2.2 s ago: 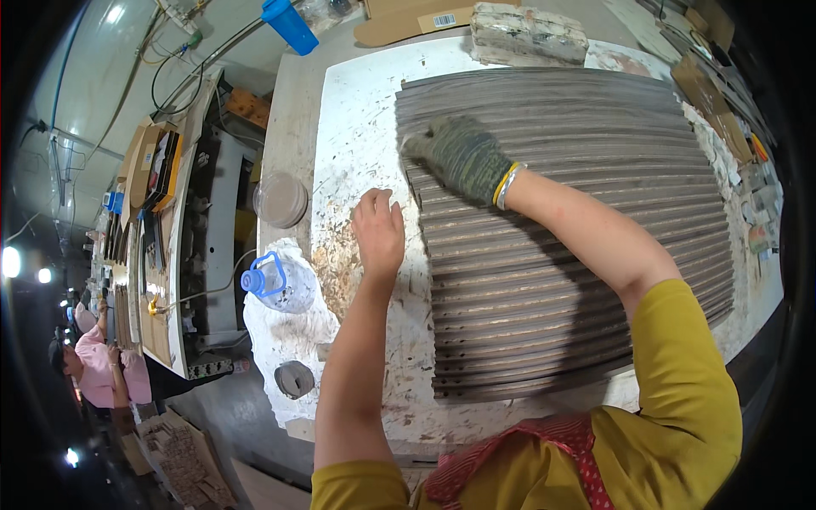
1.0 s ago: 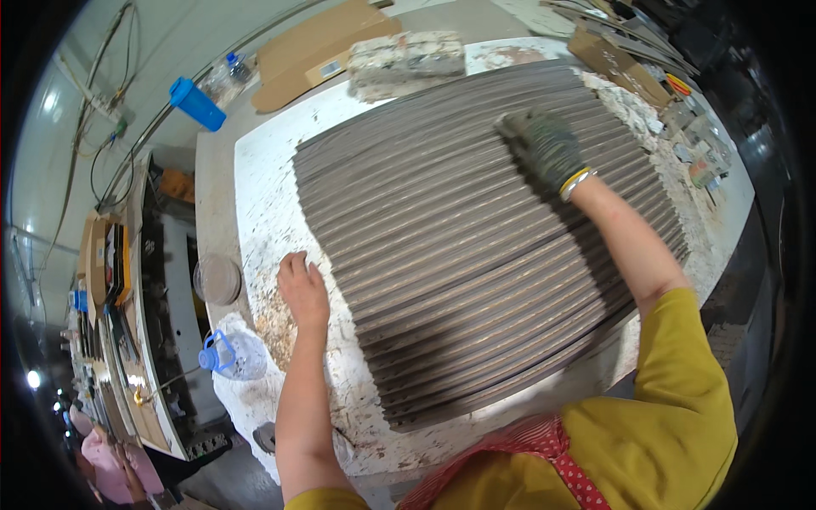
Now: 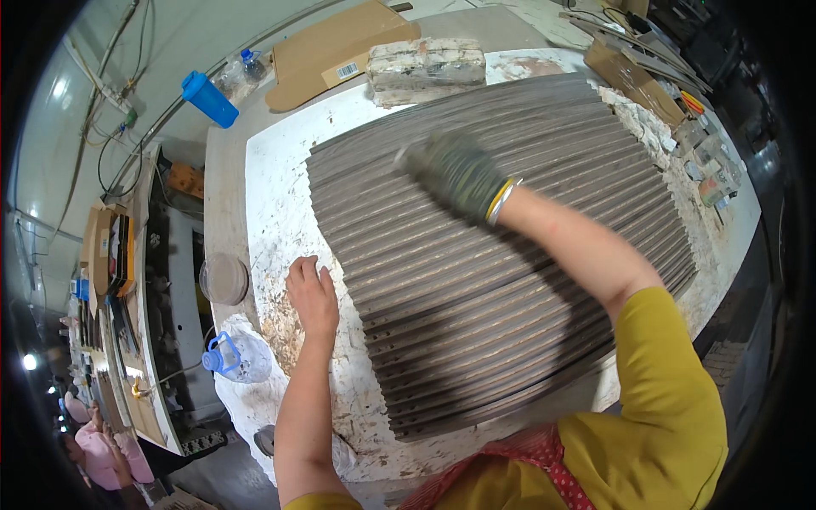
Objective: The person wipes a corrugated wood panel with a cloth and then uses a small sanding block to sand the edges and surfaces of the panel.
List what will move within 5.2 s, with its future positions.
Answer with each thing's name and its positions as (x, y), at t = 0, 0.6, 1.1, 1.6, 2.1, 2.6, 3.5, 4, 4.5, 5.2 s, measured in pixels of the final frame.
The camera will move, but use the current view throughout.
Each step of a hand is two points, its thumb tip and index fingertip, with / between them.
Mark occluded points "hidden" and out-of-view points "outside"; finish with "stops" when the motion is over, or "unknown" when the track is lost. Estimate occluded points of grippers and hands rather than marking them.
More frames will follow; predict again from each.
small gray sanding block: (407, 157) (355, 156) (316, 157) (319, 156) (413, 117) (576, 88) (655, 242) (667, 268) (747, 320) (684, 309)
long gray-brown wood slat: (449, 97) (449, 97) (449, 97) (449, 97) (449, 97) (449, 97) (457, 93) (445, 41) (570, 96) (607, 357)
left hand: (324, 272)/(315, 258) (328, 270)/(318, 257) (331, 269)/(320, 258) (330, 269)/(320, 258) (327, 271)/(318, 258) (321, 272)/(312, 259) (427, 108)/(418, 106) (395, 46)/(386, 44) (284, 256)/(286, 229) (533, 388)/(532, 370)
right hand: (427, 162)/(423, 159) (356, 175)/(355, 174) (333, 161)/(320, 155) (337, 159)/(324, 154) (416, 125)/(419, 125) (575, 97)/(576, 82) (661, 254)/(659, 237) (670, 284)/(672, 264) (754, 346)/(749, 303) (694, 320)/(682, 301)

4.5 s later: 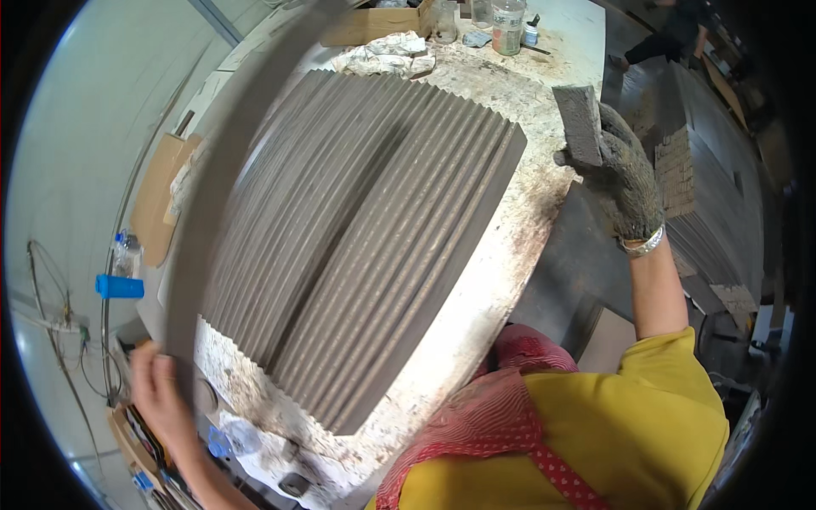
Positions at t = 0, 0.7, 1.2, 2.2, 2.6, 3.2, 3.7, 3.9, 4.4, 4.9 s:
small gray sanding block: (579, 124) (533, 167) (523, 157) (413, 313) (431, 264) (375, 379) (365, 392) (341, 427) (326, 429) (354, 388)
long gray-brown wood slat: (219, 159) (452, 276) (442, 293) (436, 296) stops
left hand: (162, 360)/(159, 348) (417, 340)/(400, 328) (361, 433)/(336, 446) (364, 412)/(333, 426) (363, 412)/(332, 425) (364, 407)/(331, 419) (371, 404)/(334, 412) (374, 405)/(335, 411) (376, 404)/(344, 409) (375, 403)/(334, 408)
right hand: (612, 142)/(576, 103) (552, 166)/(527, 160) (540, 157)/(513, 153) (435, 308)/(415, 307) (454, 268)/(431, 241) (403, 369)/(388, 364) (384, 391)/(362, 392) (375, 424)/(356, 419) (348, 419)/(321, 418) (371, 384)/(350, 385)

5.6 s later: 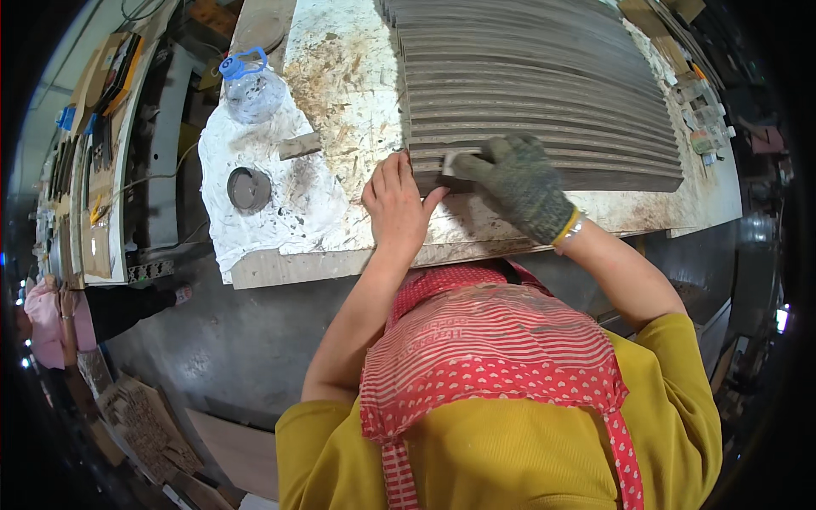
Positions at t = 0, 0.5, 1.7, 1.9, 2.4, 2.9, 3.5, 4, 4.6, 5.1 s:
small gray sanding block: (456, 164) (450, 165) (534, 167) (631, 168) (678, 177) (680, 185) (666, 179) (560, 160) (515, 162) (465, 164)
left hand: (441, 192)/(400, 155) (441, 192)/(399, 155) (408, 191)/(369, 160) (401, 191)/(361, 163) (384, 192)/(348, 173) (395, 195)/(352, 182) (394, 188)/(359, 173) (404, 189)/(378, 163) (420, 194)/(385, 157) (427, 194)/(390, 159)
right hand: (468, 186)/(457, 159) (485, 189)/(471, 171) (548, 192)/(537, 168) (625, 180)/(633, 156) (677, 178)/(683, 170) (682, 191)/(676, 187) (666, 186)/(658, 183) (567, 173)/(565, 162) (516, 181)/(510, 151) (487, 202)/(481, 177)

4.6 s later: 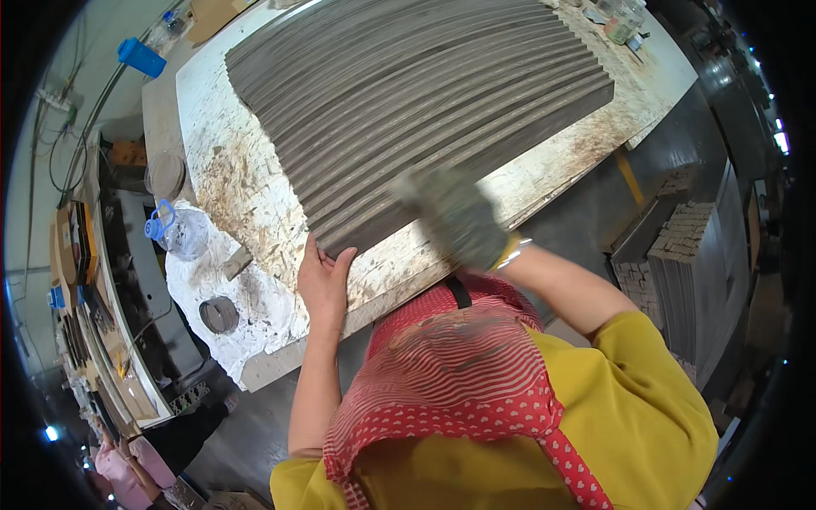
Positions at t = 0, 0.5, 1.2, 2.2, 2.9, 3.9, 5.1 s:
small gray sanding block: (407, 187) (369, 211) (388, 211) (377, 199) (536, 150) (524, 158) (392, 244)
long gray-brown wood slat: (485, 158) (485, 158) (485, 158) (485, 158) (476, 167) (491, 173) (513, 178)
left hand: (352, 251)/(310, 233) (358, 249)/(315, 232) (363, 249)/(324, 228) (363, 245)/(326, 228) (356, 255)/(330, 257) (423, 264)/(402, 241) (423, 283)/(424, 271)
right hand: (420, 203)/(393, 183) (408, 233)/(388, 215) (394, 236)/(374, 213) (403, 205)/(382, 190) (549, 151)/(530, 142) (538, 166)/(518, 151) (400, 259)/(378, 252)

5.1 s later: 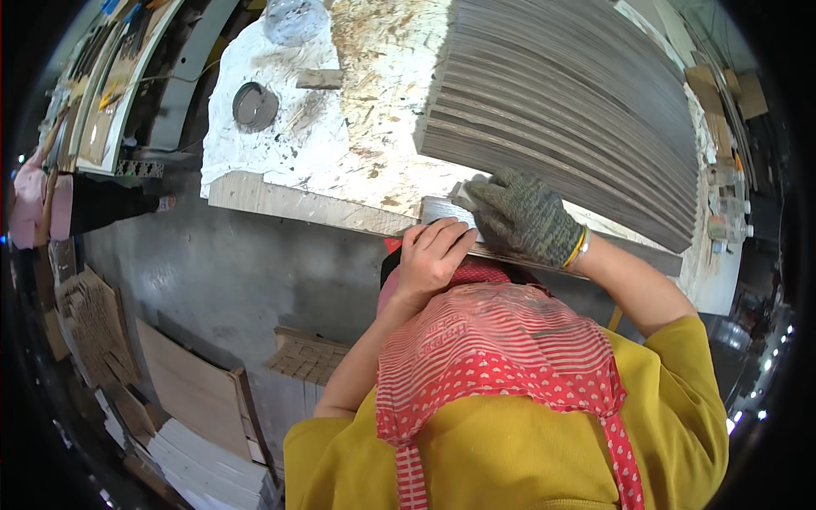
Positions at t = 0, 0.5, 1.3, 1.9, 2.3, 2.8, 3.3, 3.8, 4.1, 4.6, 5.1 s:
small gray sanding block: (473, 193) (443, 188) (454, 191) (443, 193) (511, 203) (515, 212) (607, 235) (646, 249) (663, 256) (680, 268) (627, 252)
long gray-brown wood slat: (576, 238) (575, 239) (568, 234) (565, 228) (573, 228) (603, 229) (623, 234) (642, 244) (642, 252) (633, 249) (639, 238)
left hand: (457, 245)/(467, 237) (452, 250)/(462, 237) (443, 256)/(458, 244) (438, 259)/(453, 248) (437, 257)/(458, 244) (429, 260)/(447, 246) (423, 254)/(441, 244) (412, 243)/(432, 239) (401, 238)/(425, 233) (387, 240)/(417, 233) (408, 248)/(436, 236)
right hand: (467, 210)/(455, 187) (468, 213)/(463, 191) (472, 225)/(466, 192) (462, 244)/(453, 198) (489, 244)/(500, 194) (531, 243)/(536, 220) (599, 250)/(605, 238) (630, 263)/(643, 244) (645, 268)/(656, 252) (681, 270)/(684, 268) (624, 259)/(638, 237)

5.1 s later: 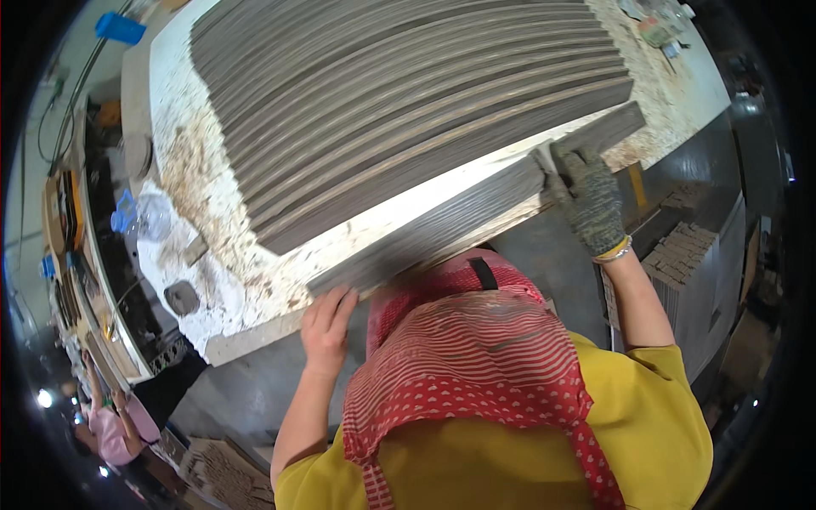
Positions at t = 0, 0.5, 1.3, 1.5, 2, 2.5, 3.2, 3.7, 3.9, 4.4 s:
small gray sanding block: (549, 163) (335, 273) (589, 120) (660, 127) (641, 108) (645, 102) (662, 83) (172, 280) (173, 258) (150, 275)
long gray-brown wood slat: (491, 199) (439, 229) (458, 210) (485, 195) (485, 189) (459, 172) (429, 194) (422, 198) stops
left hand: (340, 315)/(351, 293) (356, 313)/(363, 294) (334, 308)/(302, 290) (336, 303)/(303, 285) (334, 299)/(308, 289) (288, 274)/(271, 267) (299, 251)/(279, 244) (311, 241)/(291, 232) (312, 239)/(294, 229) (301, 250)/(283, 234)
right hand: (552, 172)/(551, 137) (366, 279)/(346, 254) (595, 124)/(588, 108) (667, 130)/(661, 125) (650, 112)/(640, 109) (656, 115)/(639, 100) (671, 94)/(654, 76) (207, 259)/(200, 231) (188, 249)/(195, 232) (226, 247)/(201, 222)

